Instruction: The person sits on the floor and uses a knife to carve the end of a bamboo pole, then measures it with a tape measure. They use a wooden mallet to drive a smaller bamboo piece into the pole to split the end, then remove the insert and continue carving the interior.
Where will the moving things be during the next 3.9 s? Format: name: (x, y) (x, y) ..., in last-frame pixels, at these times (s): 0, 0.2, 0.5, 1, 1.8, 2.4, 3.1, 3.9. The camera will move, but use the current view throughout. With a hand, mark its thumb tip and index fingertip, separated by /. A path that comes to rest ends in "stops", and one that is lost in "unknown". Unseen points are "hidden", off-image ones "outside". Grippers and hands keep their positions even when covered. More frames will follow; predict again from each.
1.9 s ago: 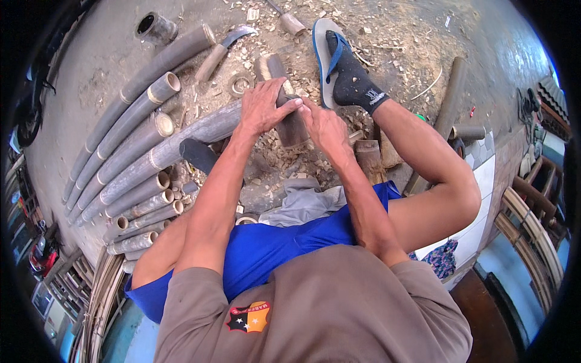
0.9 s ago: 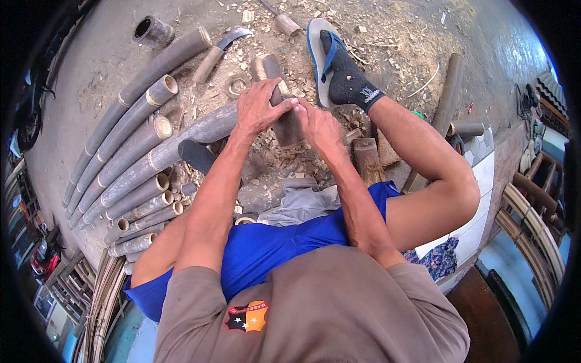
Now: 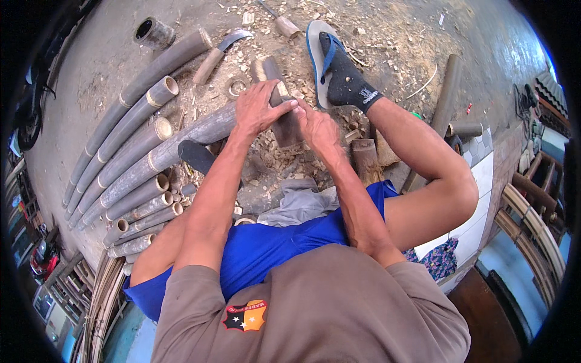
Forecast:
wooden-handled carving knife: (299, 105) (301, 95) (303, 106) (302, 101) (295, 104) (296, 105) (297, 100) (289, 91)
left hand: (294, 106)/(276, 80) (296, 102)/(277, 83) (285, 114)/(277, 80) (299, 103)/(279, 84) (294, 104)/(275, 80) (288, 113)/(274, 80) (293, 102)/(274, 77) (282, 108)/(271, 77)
right hand: (298, 108)/(300, 102) (304, 93)/(305, 93) (305, 106)/(306, 103) (304, 101)/(307, 102) (300, 109)/(302, 103) (300, 111)/(302, 105) (298, 103)/(298, 99) (295, 98)/(296, 95)

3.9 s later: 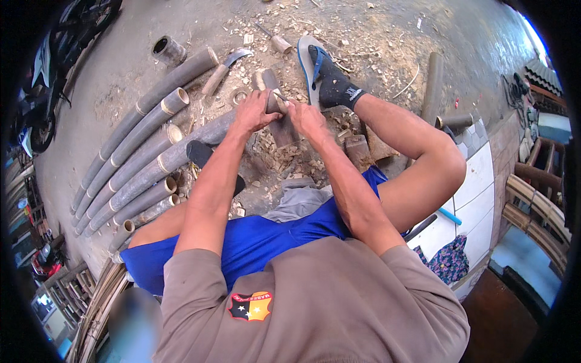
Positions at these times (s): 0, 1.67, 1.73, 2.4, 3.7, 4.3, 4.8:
long bamboo pole: (172, 160) (169, 162) (169, 163) (170, 155) (170, 156) (170, 159) (161, 167)
wooden-handled carving knife: (284, 100) (305, 115) (304, 117) (296, 106) (292, 104) (304, 113) (304, 119)
left hand: (279, 116)/(269, 89) (282, 123)/(269, 96) (281, 123)/(269, 95) (294, 106)/(276, 95) (289, 103)/(273, 93) (282, 117)/(268, 93) (232, 141)/(220, 113)
right hand: (289, 105)/(291, 104) (304, 113)/(305, 116) (303, 116)/(304, 117) (299, 108)/(303, 111) (291, 105)/(293, 106) (303, 114)/(307, 116) (299, 125)/(308, 120)

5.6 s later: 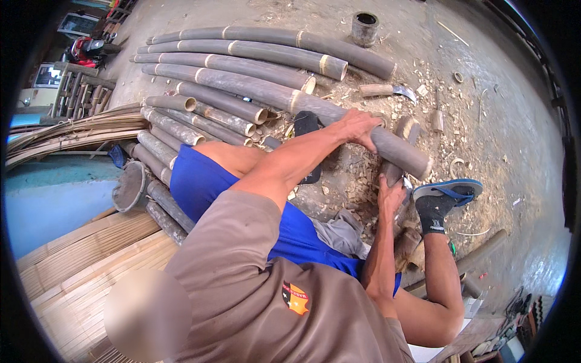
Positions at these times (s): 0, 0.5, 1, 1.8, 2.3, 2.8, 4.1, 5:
long bamboo pole: (280, 97) (294, 102) stops
wooden-handled carving knife: (405, 186) (405, 188) (405, 189) (403, 192) (404, 191) (407, 190) (394, 209) (394, 209)
left hand: (372, 153)/(377, 127) (367, 150)/(372, 124) (360, 151)/(372, 126) (363, 152)/(379, 127) (367, 157)/(379, 131) (372, 157)/(386, 130) (377, 159)/(388, 133) (391, 150)/(384, 120)
right hand: (380, 176)/(400, 177) (376, 180)/(402, 178) (377, 179)/(401, 177) (375, 179)/(397, 180) (377, 180)/(399, 180) (379, 180)/(399, 179) (392, 165)/(405, 139) (401, 167)/(418, 153)

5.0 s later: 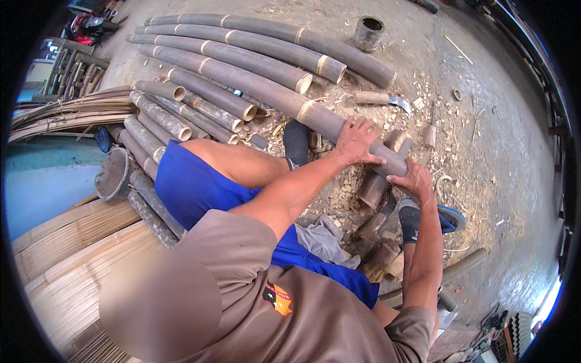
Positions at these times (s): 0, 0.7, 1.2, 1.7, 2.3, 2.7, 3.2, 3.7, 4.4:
left hand: (381, 161)/(378, 130) (281, 94)/(281, 101) (284, 91)/(277, 107) (282, 92)/(271, 109) (287, 91)/(273, 105) (280, 93)/(272, 111) (267, 102)/(282, 102) (275, 96)/(280, 100) (277, 95)/(276, 102)
right hand: (389, 179)/(408, 167) (387, 180)/(409, 166) (389, 183)/(406, 164) (390, 186)/(408, 170) (392, 180)/(408, 173) (388, 185)/(409, 172) (400, 197)/(416, 174) (399, 188)/(411, 179) (392, 187)/(405, 175)

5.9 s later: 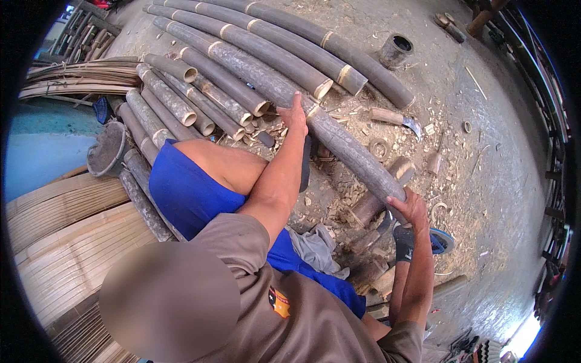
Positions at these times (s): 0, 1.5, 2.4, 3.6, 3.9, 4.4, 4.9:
long bamboo pole: (300, 103) (298, 104) (306, 109) (302, 107) (300, 105) (313, 113) (321, 109)
left hand: (298, 92)/(281, 104) (284, 90)/(277, 109) (355, 180)/(387, 170) (346, 173)/(372, 155) (347, 172)/(372, 153) (355, 179)/(382, 160) (365, 168)/(389, 149)
right hand: (390, 199)/(405, 196) (389, 210)/(406, 194) (383, 208)/(415, 211) (391, 212)/(407, 191) (387, 207)/(405, 187) (393, 213)/(415, 197) (370, 212)/(394, 218)

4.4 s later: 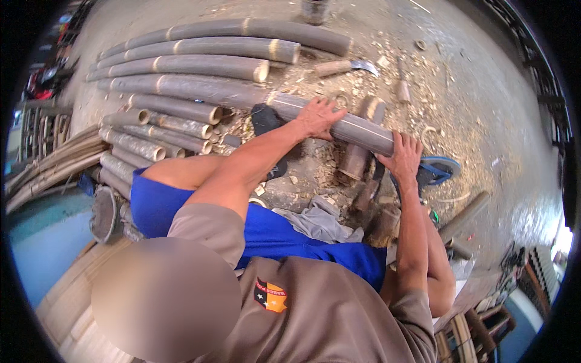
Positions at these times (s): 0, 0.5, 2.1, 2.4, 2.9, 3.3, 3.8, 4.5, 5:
wooden-handled carving knife: (369, 188) hidden (372, 180) (372, 176) (372, 175) (369, 178) (369, 180) (361, 191) (361, 191)
green and black tape measure: (434, 217) (434, 217) (434, 217) (434, 217) (434, 217) (434, 217) (434, 217) (430, 218) (449, 202)
left hand: (329, 140)/(346, 110) (335, 125)/(348, 97) (342, 132)/(352, 100) (320, 104)/(279, 89) (321, 96)/(285, 79) (346, 130)/(356, 99) (343, 134)/(356, 105) (340, 133)/(352, 103) (350, 138)/(359, 102)
right hand: (381, 156)/(395, 131) (359, 164)/(386, 160) (360, 186)/(387, 175) (362, 180)/(387, 170) (361, 179)/(387, 169) (359, 181)/(386, 174) (354, 181)/(382, 176) (438, 207)/(441, 208) (451, 197)/(455, 199)

